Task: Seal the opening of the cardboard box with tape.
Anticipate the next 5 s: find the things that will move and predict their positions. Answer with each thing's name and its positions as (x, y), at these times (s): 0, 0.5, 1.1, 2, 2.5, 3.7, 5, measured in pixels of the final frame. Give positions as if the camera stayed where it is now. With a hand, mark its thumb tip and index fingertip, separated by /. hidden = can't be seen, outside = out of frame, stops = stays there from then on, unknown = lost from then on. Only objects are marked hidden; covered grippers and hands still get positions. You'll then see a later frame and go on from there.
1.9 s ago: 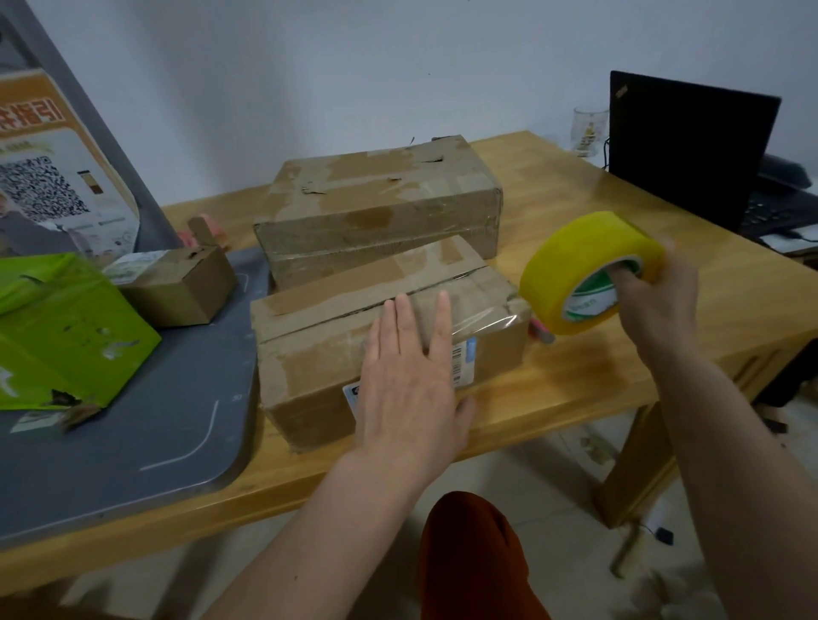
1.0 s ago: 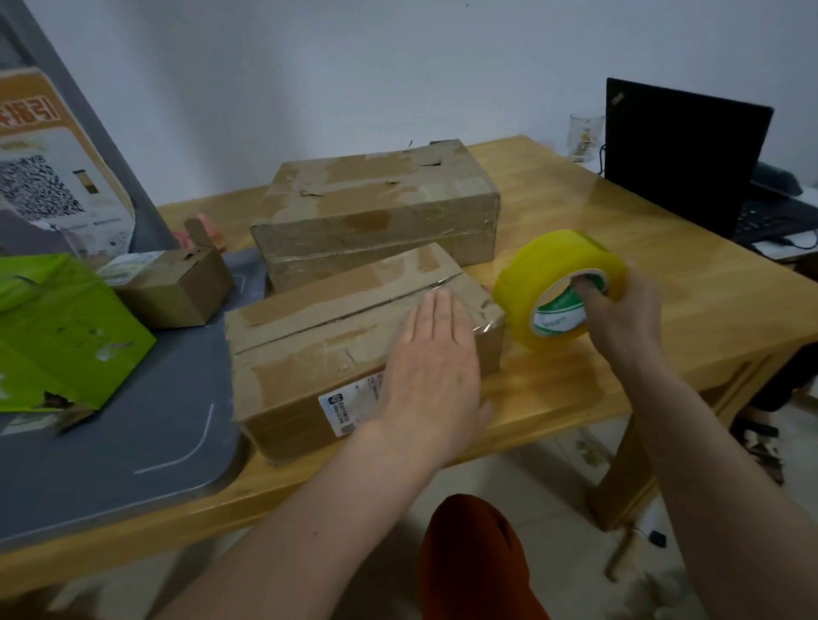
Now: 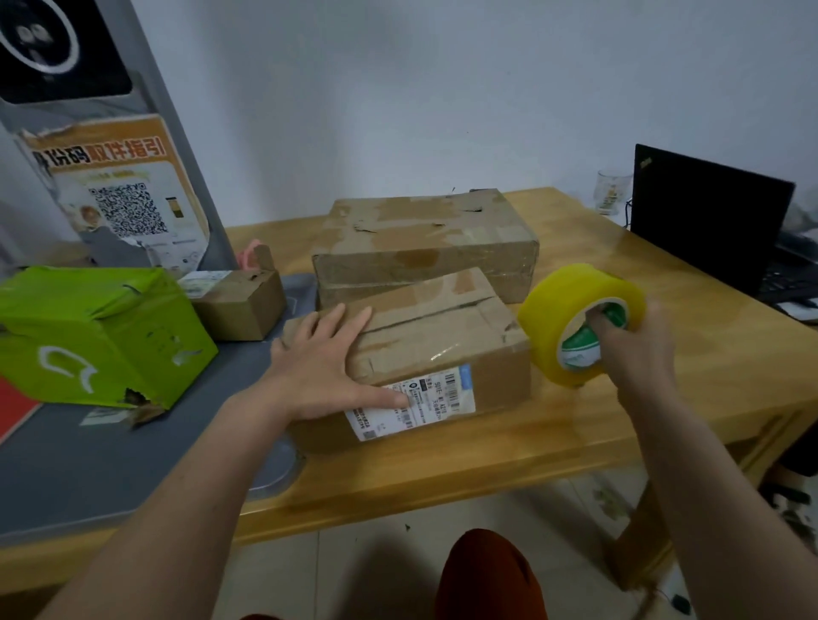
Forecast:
yellow packing tape roll: (582, 323) (514, 190) (370, 124) (416, 123) (407, 123) (487, 178) (320, 344)
narrow cardboard box with shipping label and Sanrio logo: (409, 355) (382, 324) (375, 325) (351, 332) (355, 334) (357, 328) (424, 362)
left hand: (406, 401)/(372, 302) (366, 373)/(314, 289) (402, 267)/(365, 195) (369, 271)/(320, 217) (402, 256)/(347, 210) (385, 264)/(312, 173) (323, 405)/(312, 360)
right hand: (588, 305)/(604, 305) (490, 215)/(502, 205) (377, 160)/(389, 137) (384, 172)/(407, 155) (414, 147)/(410, 144) (472, 183)/(460, 179) (337, 319)/(349, 317)

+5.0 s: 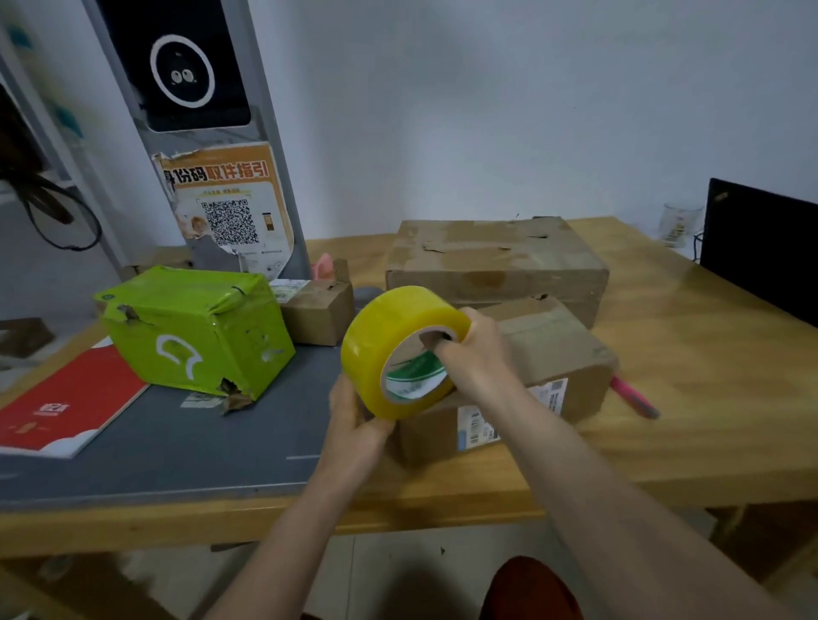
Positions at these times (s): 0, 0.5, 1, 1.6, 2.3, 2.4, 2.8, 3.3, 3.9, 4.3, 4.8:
yellow packing tape roll: (405, 352) (415, 348) (501, 327) (495, 330) (525, 322) (525, 323) (515, 323) (558, 313) (528, 319) (578, 310) (573, 311)
narrow cardboard box with shipping label and Sanrio logo: (501, 377) (507, 380) (487, 393) (495, 393) (492, 384) (492, 383) (491, 385) (494, 380) (477, 373) (482, 372) (482, 370)
left hand: (403, 409)/(392, 366) (446, 427)/(407, 368) (443, 425)/(417, 372) (488, 412)/(413, 314) (497, 408)/(438, 338) (509, 404)/(446, 328) (509, 407)/(467, 325) (508, 409)/(449, 322) (498, 410)/(462, 315) (503, 404)/(459, 313) (539, 394)/(491, 312)
right hand: (423, 330)/(433, 329) (427, 347)/(441, 321) (512, 326)/(520, 317) (505, 325)/(510, 315) (522, 336)/(529, 326) (522, 329)/(530, 321) (520, 321)/(528, 345) (560, 320)/(565, 326) (545, 315)/(547, 326) (582, 307)/(589, 303) (575, 310)/(579, 312)

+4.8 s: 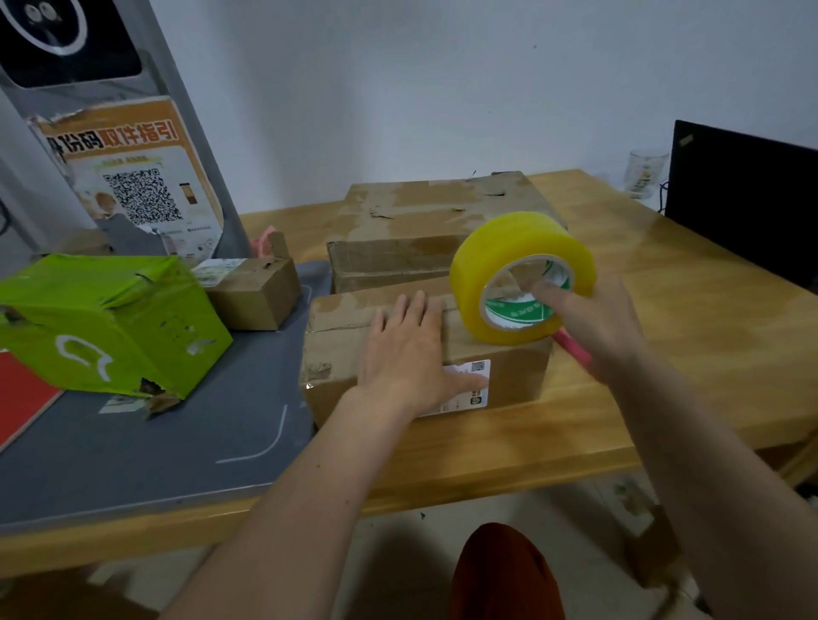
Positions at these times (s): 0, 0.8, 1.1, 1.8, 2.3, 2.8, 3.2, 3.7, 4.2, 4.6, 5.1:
yellow packing tape roll: (521, 277) (573, 275) (596, 277) (453, 299) (500, 320) (492, 340) (474, 330) (455, 243) (382, 114) (443, 105) (412, 90)
narrow cardboard box with shipping label and Sanrio logo: (428, 348) (430, 347) (431, 341) (290, 386) (291, 383) (289, 377) (284, 378) (287, 344) (367, 310) (380, 322) (373, 318)
left hand: (490, 369)/(437, 282) (490, 374)/(439, 279) (484, 376)/(453, 264) (421, 396)/(383, 290) (422, 396)/(385, 284) (406, 352)/(360, 286) (290, 347)/(247, 316) (241, 307)/(208, 293) (403, 263)/(225, 116) (445, 249)/(411, 181) (444, 234)/(423, 192)
right hand: (521, 276)/(530, 277) (554, 292)/(556, 287) (587, 280)/(568, 292) (454, 296)/(461, 300) (498, 318)/(499, 314) (486, 349)/(493, 334) (463, 346)/(476, 340) (424, 273)/(412, 262) (369, 128)/(358, 100) (395, 142)/(392, 123) (405, 88)/(408, 91)

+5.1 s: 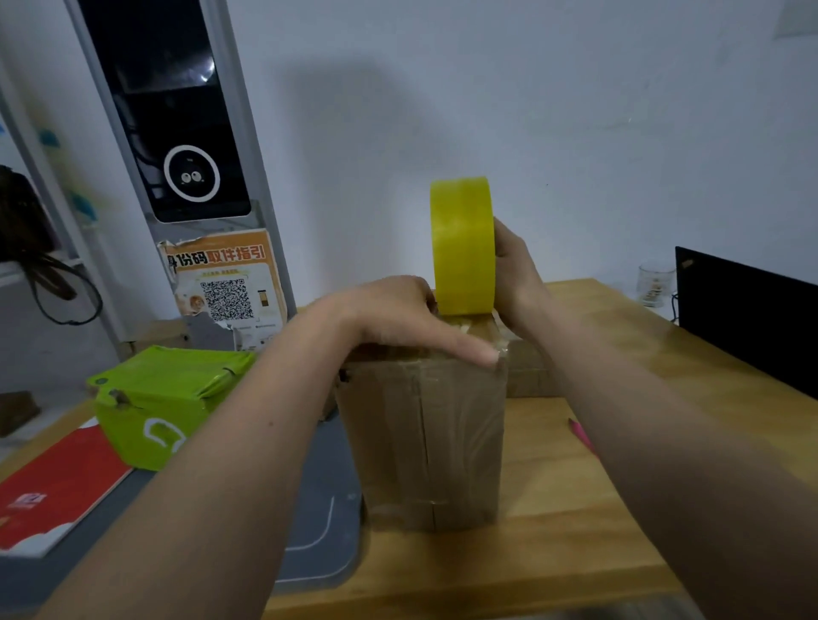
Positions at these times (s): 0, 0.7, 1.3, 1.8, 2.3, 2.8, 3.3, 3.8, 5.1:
yellow packing tape roll: (463, 247) (457, 245) (467, 245) (475, 247) (504, 250) (462, 231) stops
pink utility knife: (582, 436) (559, 409) (544, 390) (517, 361) (483, 354) (473, 258) (468, 341) (468, 320) (487, 299)
left hand: (496, 362)/(471, 320) (502, 274)/(468, 258) (479, 248)/(431, 239) (485, 254)/(458, 216) (501, 263)/(499, 223) (478, 253)/(493, 254) (489, 256)/(494, 244) (497, 246)/(483, 229) (491, 250)/(473, 222)
right hand: (458, 246)/(459, 246) (574, 432)/(577, 443) (537, 404)/(538, 382) (488, 356)/(478, 339) (469, 370)/(461, 354) (472, 277)/(458, 261) (472, 352)/(457, 330) (468, 333)/(465, 312) (545, 297)/(524, 306)

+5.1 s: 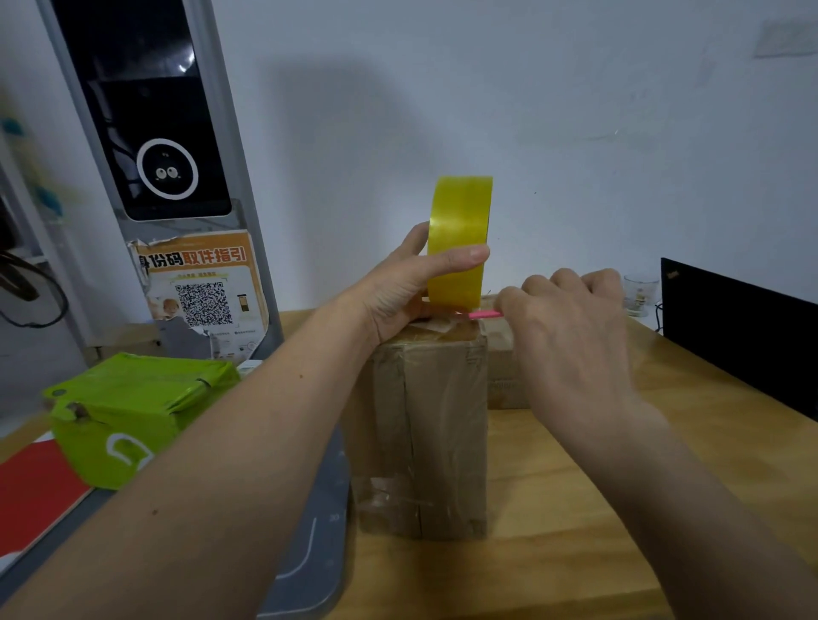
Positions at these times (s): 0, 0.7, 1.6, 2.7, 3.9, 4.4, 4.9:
yellow packing tape roll: (459, 243) (439, 230) (426, 223) (278, 263) (293, 321) (240, 445) (204, 426)
narrow cardboard box with shipping label and Sanrio logo: (421, 426) (421, 426) (421, 426) (410, 430) (459, 457) (429, 474) (438, 477)
pink utility knife: (488, 313) (518, 434) hidden (539, 558) (539, 558) (539, 558) hidden
left hand: (490, 260)/(469, 229) (471, 242)/(456, 225) (456, 229)/(441, 217) (303, 263)/(302, 246) (328, 304)/(325, 310) (267, 398)/(282, 436) (272, 413)/(254, 450)
right hand: (546, 311)/(523, 319) (541, 444)/(525, 424) (446, 348)/(439, 328) (380, 356)/(430, 322) (393, 398)/(361, 260) (364, 526)/(364, 383) (430, 519)/(369, 446)

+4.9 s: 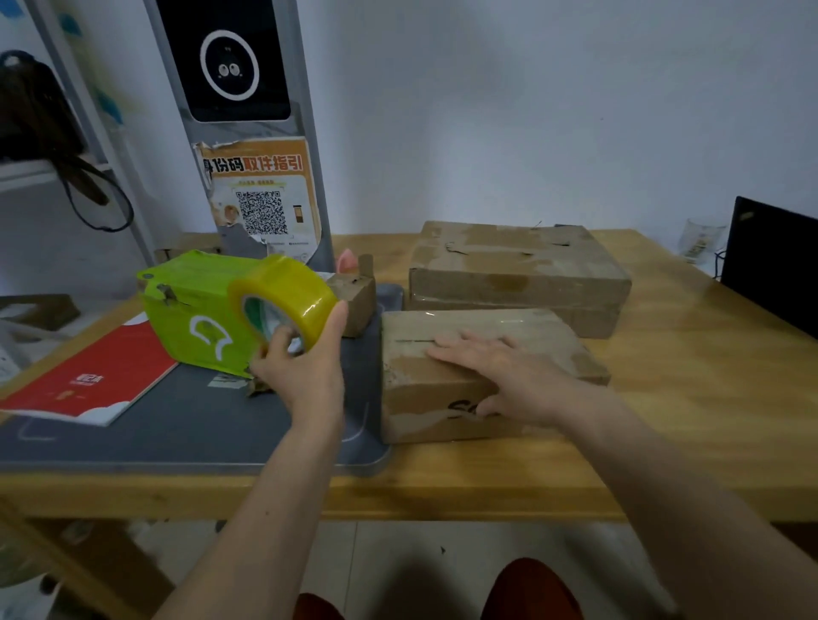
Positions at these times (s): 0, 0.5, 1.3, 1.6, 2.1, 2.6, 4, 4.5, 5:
yellow packing tape roll: (284, 304) (429, 296) (410, 277) (446, 295) (475, 318) (462, 321) (466, 321) (497, 318) (486, 319)
left hand: (342, 299)/(324, 331) (425, 315)/(453, 298) (388, 344)/(391, 346) (352, 370)/(350, 378) (375, 349)/(366, 374) (376, 360)/(376, 382) (426, 381)/(409, 342) (428, 379)/(407, 351) (434, 425)/(418, 363)
right hand: (475, 409)/(424, 341) (426, 289)/(429, 274) (420, 262)/(427, 246) (456, 285)/(457, 264) (488, 299)/(498, 282) (473, 307)/(485, 288) (474, 318)/(481, 303) (507, 314)/(511, 300) (485, 326)/(499, 307)

